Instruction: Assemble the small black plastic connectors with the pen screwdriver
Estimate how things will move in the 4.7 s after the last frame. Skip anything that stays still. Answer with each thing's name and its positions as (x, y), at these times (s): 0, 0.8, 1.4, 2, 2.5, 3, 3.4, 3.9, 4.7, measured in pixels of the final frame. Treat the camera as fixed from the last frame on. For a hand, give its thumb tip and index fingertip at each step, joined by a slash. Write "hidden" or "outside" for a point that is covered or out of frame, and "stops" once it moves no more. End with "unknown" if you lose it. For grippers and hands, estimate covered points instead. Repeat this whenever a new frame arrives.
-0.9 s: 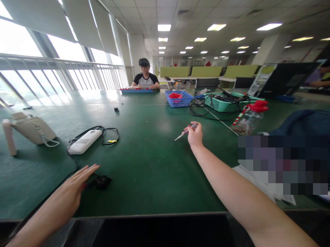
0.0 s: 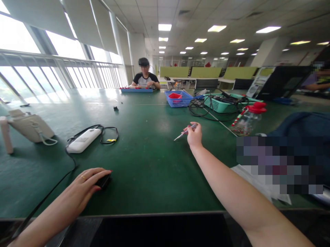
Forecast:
clear pen screwdriver: (185, 132) (185, 132) (185, 132) (185, 138) (184, 138) (185, 133) (180, 130) (177, 132) (178, 133)
black plastic connector housing: (104, 182) (106, 183) (105, 184) (154, 152) (164, 143) stops
black connector insert with metal pins: (102, 180) (104, 182) (130, 165) (153, 151) (163, 142) stops
left hand: (99, 183)/(110, 171) (107, 187)/(113, 173) (104, 190)/(110, 172) (151, 153)/(158, 146) (165, 145)/(166, 137) (164, 146)/(164, 139) stops
right hand: (188, 126)/(191, 123) (188, 125)/(191, 123) (188, 125)/(190, 123) (185, 127)/(187, 127) (187, 124)/(184, 134) (188, 123)/(187, 130) (182, 125)/(183, 129) (178, 126)/(178, 131) (178, 127)/(179, 132)

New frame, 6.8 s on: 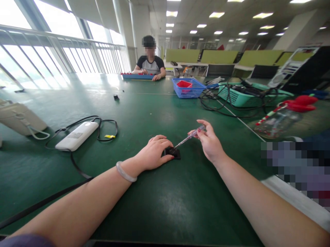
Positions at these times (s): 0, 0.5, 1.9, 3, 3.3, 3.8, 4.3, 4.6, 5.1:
clear pen screwdriver: (190, 137) (193, 136) (191, 137) (189, 138) (189, 142) (194, 138) (187, 144) (193, 139) (194, 139)
black connector insert with metal pins: (172, 152) (172, 151) (173, 151) (176, 154) (178, 158) (178, 164) stops
right hand: (197, 128)/(197, 122) (198, 128)/(202, 118) (196, 127)/(199, 121) (193, 130)/(195, 128) (192, 131)/(193, 128) (199, 127)/(201, 124) (185, 145)/(182, 135) (193, 137)/(194, 129) (196, 138)/(198, 127)

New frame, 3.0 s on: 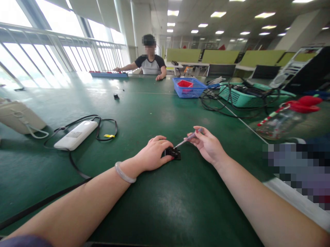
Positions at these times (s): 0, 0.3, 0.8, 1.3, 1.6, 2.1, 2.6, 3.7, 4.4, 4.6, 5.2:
clear pen screwdriver: (189, 138) (189, 142) (195, 138) (188, 145) (193, 139) (194, 139) (180, 150) (188, 142) (198, 134) stops
black plastic connector housing: (172, 153) (172, 153) (172, 151) (171, 150) (172, 151) (173, 151) (169, 151) (174, 148) (172, 150) (171, 154) (170, 168)
black connector insert with metal pins: (176, 154) (178, 159) (178, 165) (178, 165) (178, 165) (178, 165) (178, 165) (178, 165) (178, 165) (178, 165) (174, 177)
left hand: (173, 157)/(174, 149) (173, 157)/(174, 149) (171, 154)/(172, 146) (170, 156)/(171, 147) (171, 156)/(171, 146) (171, 158)/(171, 147) (171, 156)/(171, 147) (172, 151)/(178, 141) (173, 153)/(176, 141) (180, 166)/(183, 147) (178, 188)/(181, 178)
right hand: (193, 130)/(196, 128) (193, 131)/(193, 128) (200, 128)/(202, 124) (186, 146)/(182, 136) (193, 138)/(194, 130) (197, 139)/(199, 127) (178, 151)/(175, 143) (187, 143)/(187, 130) (198, 134)/(204, 121) (198, 133)/(204, 119) (198, 130)/(202, 119)

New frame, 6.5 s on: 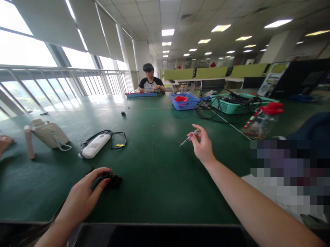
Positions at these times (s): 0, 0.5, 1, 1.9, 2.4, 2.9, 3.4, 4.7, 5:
black plastic connector housing: (116, 183) (117, 182) (114, 182) (116, 181) (118, 183) (177, 157) (175, 149) stops
black connector insert with metal pins: (108, 176) (113, 180) (110, 180) hidden hidden (176, 156) (173, 147) stops
left hand: (109, 178)/(109, 170) (116, 183)/(119, 174) (106, 190)/(111, 171) (117, 184)/(122, 172) (119, 185)/(125, 174) (177, 161)/(182, 154) (177, 153)/(178, 144) stops

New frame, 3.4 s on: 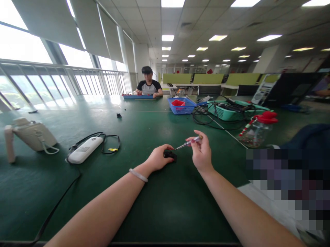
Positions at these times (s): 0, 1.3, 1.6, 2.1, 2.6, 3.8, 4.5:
clear pen screwdriver: (188, 143) (187, 143) (187, 144) (185, 147) (185, 147) (185, 145) (180, 149)
black connector insert with metal pins: (169, 153) (169, 153) (169, 153) (169, 153) (169, 153) (179, 168) (179, 168)
right hand: (192, 139)/(194, 131) (190, 136)/(192, 134) (189, 137)/(192, 136) (190, 143)/(192, 139) (191, 144)/(192, 141) (185, 142)/(186, 135) (179, 147)/(178, 140)

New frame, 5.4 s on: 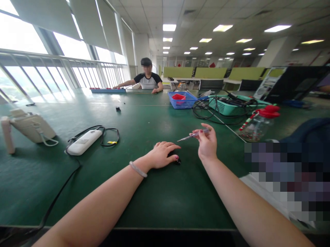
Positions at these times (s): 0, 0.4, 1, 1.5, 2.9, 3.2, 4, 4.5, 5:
black plastic connector housing: (156, 159) (148, 166) (126, 177) (98, 191) stops
black connector insert with metal pins: (178, 161) (171, 176) (100, 201) (91, 180) hidden hidden (86, 178) (88, 180) (93, 184)
left hand: (178, 157)/(181, 148) (175, 182)/(177, 178) (102, 204)/(108, 202) (90, 181)/(96, 174) (97, 190)/(108, 183) (97, 189)/(108, 182) (86, 173)/(92, 168) (85, 183)/(91, 172) (99, 189)/(94, 186)
right hand: (199, 129)/(203, 125) (201, 130)/(204, 126) (196, 131)/(199, 126) (195, 131)/(198, 126) (194, 131)/(196, 127) stops

